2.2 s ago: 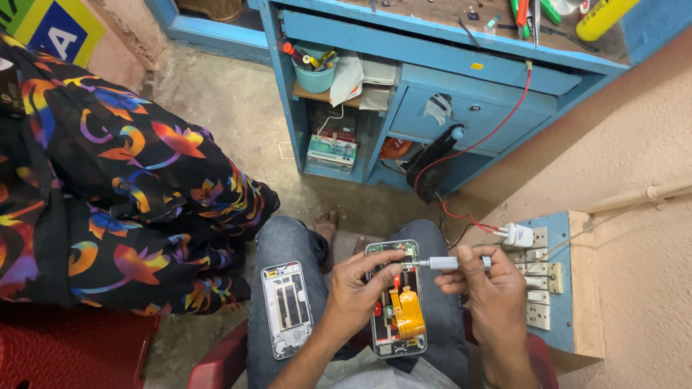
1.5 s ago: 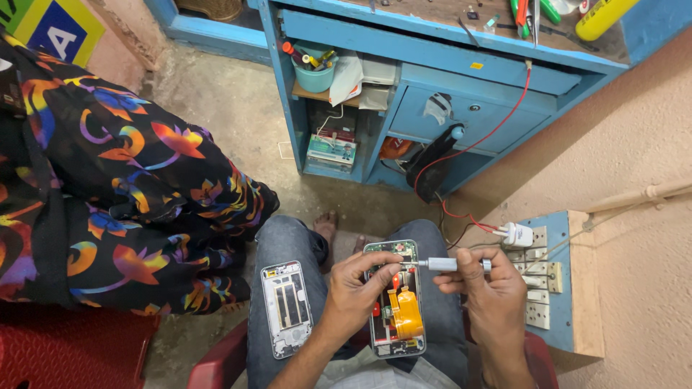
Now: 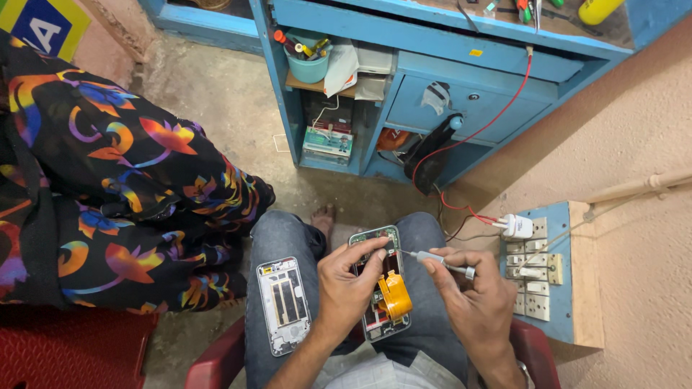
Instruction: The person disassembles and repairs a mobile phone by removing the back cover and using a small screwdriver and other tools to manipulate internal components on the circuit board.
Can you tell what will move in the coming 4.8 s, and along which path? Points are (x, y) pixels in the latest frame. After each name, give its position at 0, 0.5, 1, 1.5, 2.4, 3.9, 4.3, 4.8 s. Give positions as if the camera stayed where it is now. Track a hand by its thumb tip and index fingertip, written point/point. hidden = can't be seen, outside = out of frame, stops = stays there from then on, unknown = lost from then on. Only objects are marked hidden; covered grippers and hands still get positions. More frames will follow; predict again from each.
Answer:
opened phone with orange flex cable: (382, 283) (378, 284) (374, 283) (374, 286) (369, 286) (364, 288) stops
small grey precision screwdriver: (436, 260) (425, 260) (421, 260) (419, 258) (414, 255) (410, 255) stops
left hand: (381, 255)/(383, 238) (379, 257)/(383, 239) (374, 257)/(376, 240) (368, 254)/(338, 213) (365, 252)/(345, 219) (361, 254)/(341, 220) stops
right hand: (433, 262)/(448, 259) (415, 273)/(438, 256) (411, 268)/(426, 247) (406, 265)/(418, 249) (404, 262)/(416, 245) (398, 261)/(407, 245) stops

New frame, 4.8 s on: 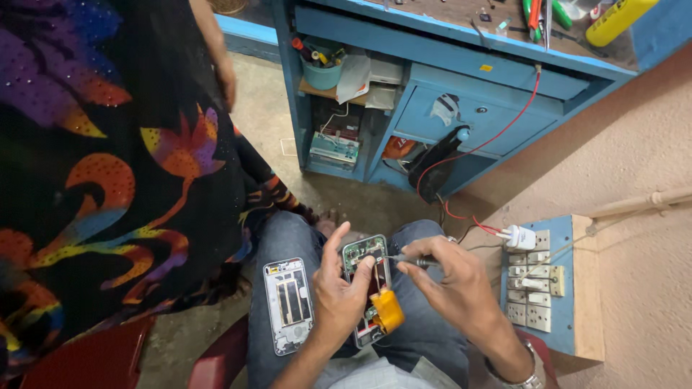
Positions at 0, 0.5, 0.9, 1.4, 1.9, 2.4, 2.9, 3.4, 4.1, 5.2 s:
opened phone with orange flex cable: (370, 291) (371, 292) (372, 278) (360, 274) (358, 271) (355, 272) (367, 265) (376, 246) (382, 279) (385, 277)
small grey precision screwdriver: (415, 259) (468, 224) (544, 33) outside (499, 5) (487, 4) (458, 76) (424, 163) (403, 252) (429, 248)
left hand: (367, 260)/(345, 224) (367, 254)/(347, 222) (370, 250)/(363, 233) (355, 254)/(344, 228) (352, 253)/(339, 226) (348, 253)/(335, 227) (357, 231)/(357, 217) (370, 216)/(377, 208) (382, 243)/(390, 243) (378, 240)/(387, 242)
right hand: (403, 269)/(412, 252) (465, 229)/(473, 218) (536, 29)/(549, 31) outside (493, 14)/(495, 5) (478, 18)/(489, 6) (476, 26)/(497, 23) (424, 180)/(425, 176) (397, 254)/(394, 237) (433, 255)/(440, 242)

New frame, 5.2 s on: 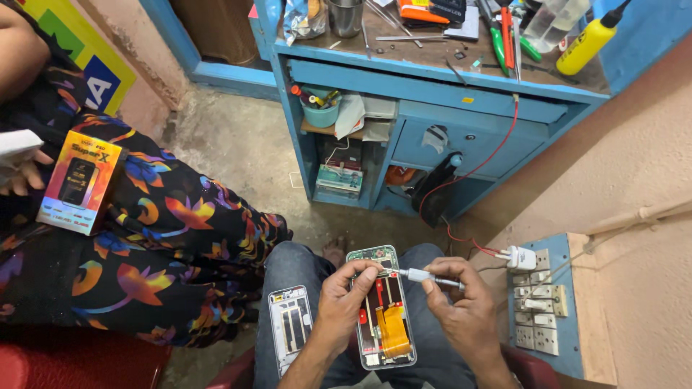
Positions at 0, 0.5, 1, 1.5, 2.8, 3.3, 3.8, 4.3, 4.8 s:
small grey precision screwdriver: (423, 277) (418, 279) (425, 280) (404, 279) (386, 282) (388, 282) (387, 278) (381, 277) (388, 279)
left hand: (372, 272)/(381, 273) (372, 273)/(380, 272) (370, 276)/(354, 241) (371, 283)/(344, 245) (365, 285)/(356, 266) (363, 281)/(354, 263) (365, 281)/(355, 260) (364, 285)/(358, 259) (356, 286)/(359, 262)
right hand: (427, 284)/(432, 271) (422, 287)/(428, 276) (429, 285)/(437, 276) (406, 287)/(417, 276) (387, 293)/(391, 276) (385, 291)/(389, 275) (385, 288)/(392, 273) (383, 292)/(385, 280) (383, 289)/(390, 272)

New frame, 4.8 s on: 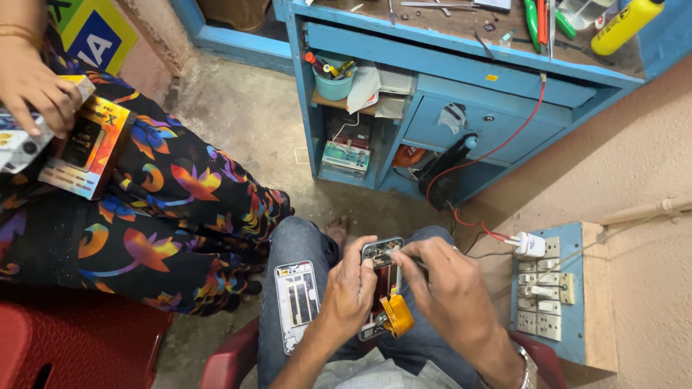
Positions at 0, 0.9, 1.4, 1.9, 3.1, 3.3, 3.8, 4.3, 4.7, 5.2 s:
opened phone with orange flex cable: (382, 287) (379, 288) (382, 297) (395, 302) (399, 305) (398, 306) (391, 306) (394, 293) (390, 285) (384, 277)
small grey precision screwdriver: (403, 254) (401, 258) (454, 229) (425, 245) (424, 246) (425, 247) (428, 247) (440, 244) (452, 248) (453, 294)
left hand: (367, 260)/(371, 236) (365, 262)/(366, 237) (359, 254)/(369, 235) (366, 261)/(379, 244) (362, 272)/(375, 240) (373, 276)/(376, 239) (379, 270)/(377, 240) (376, 277)/(382, 255) (371, 277)/(380, 266) (366, 270)/(374, 259)
right hand: (397, 263)/(406, 247) (395, 266)/(404, 238) (460, 238)/(444, 225) (405, 256)/(397, 256) (401, 262)/(395, 258) (400, 263)/(395, 257) (415, 256)/(410, 262) (417, 253)/(419, 255) (440, 252)/(427, 259) (439, 300)/(431, 307)

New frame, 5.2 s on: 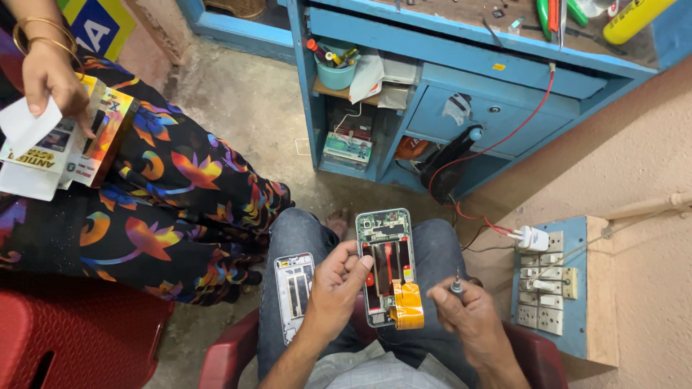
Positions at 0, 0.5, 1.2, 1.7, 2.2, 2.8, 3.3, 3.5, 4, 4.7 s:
opened phone with orange flex cable: (387, 268) (390, 270) (408, 291) (404, 289) (401, 293) (402, 291) (400, 291) (400, 293) stops
small grey precision screwdriver: (456, 286) (461, 282) (441, 232) (445, 243) (443, 247) (445, 248) (447, 253) (446, 254) (449, 257) (448, 265)
left hand: (369, 261)/(377, 249) (371, 262)/(378, 252) (391, 282)/(396, 269) (385, 280)/(392, 264) (393, 246)/(397, 240) (393, 248)/(395, 240) (391, 260)/(391, 248) (389, 262)/(390, 249) (391, 274)/(388, 257) (390, 280)/(389, 264)
right hand: (442, 292)/(434, 299) (444, 284)/(432, 290) (414, 240)/(415, 237) (425, 250)/(425, 249) (419, 257)/(420, 257) (419, 259)/(422, 257) (421, 261)/(423, 257) (420, 262)/(422, 258) (422, 267)/(423, 263) (422, 272)/(421, 268)

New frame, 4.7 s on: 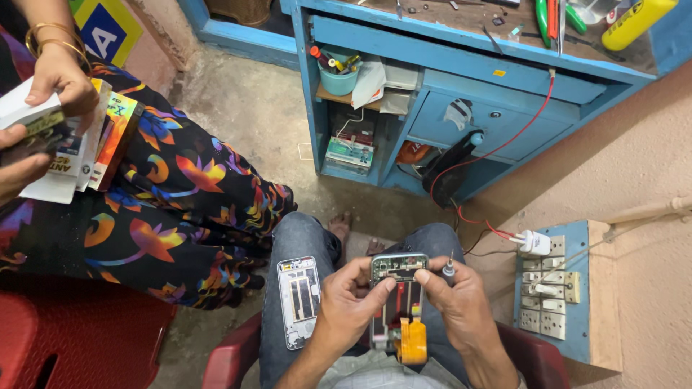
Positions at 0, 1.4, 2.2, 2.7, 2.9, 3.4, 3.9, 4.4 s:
opened phone with orange flex cable: (398, 300) (411, 310) (407, 312) (398, 304) (398, 304) (406, 305) (414, 300) (415, 296)
small grey precision screwdriver: (449, 269) (451, 260) (449, 263) (446, 265) (446, 266) (450, 257) (452, 250) (454, 243)
left hand: (391, 284)/(390, 268) (377, 283)/(383, 260) (378, 278)/(380, 250) (383, 275)/(389, 265) (383, 274)/(390, 265) (399, 289)/(393, 251) (409, 295)/(400, 246) (412, 300)/(405, 245)
right hand: (423, 276)/(422, 273) (429, 264)/(431, 269) (426, 266)/(431, 269) (425, 272)/(433, 271) (425, 271)/(432, 271) (430, 262)/(427, 260) (432, 253)/(428, 251) (433, 248)/(430, 243)

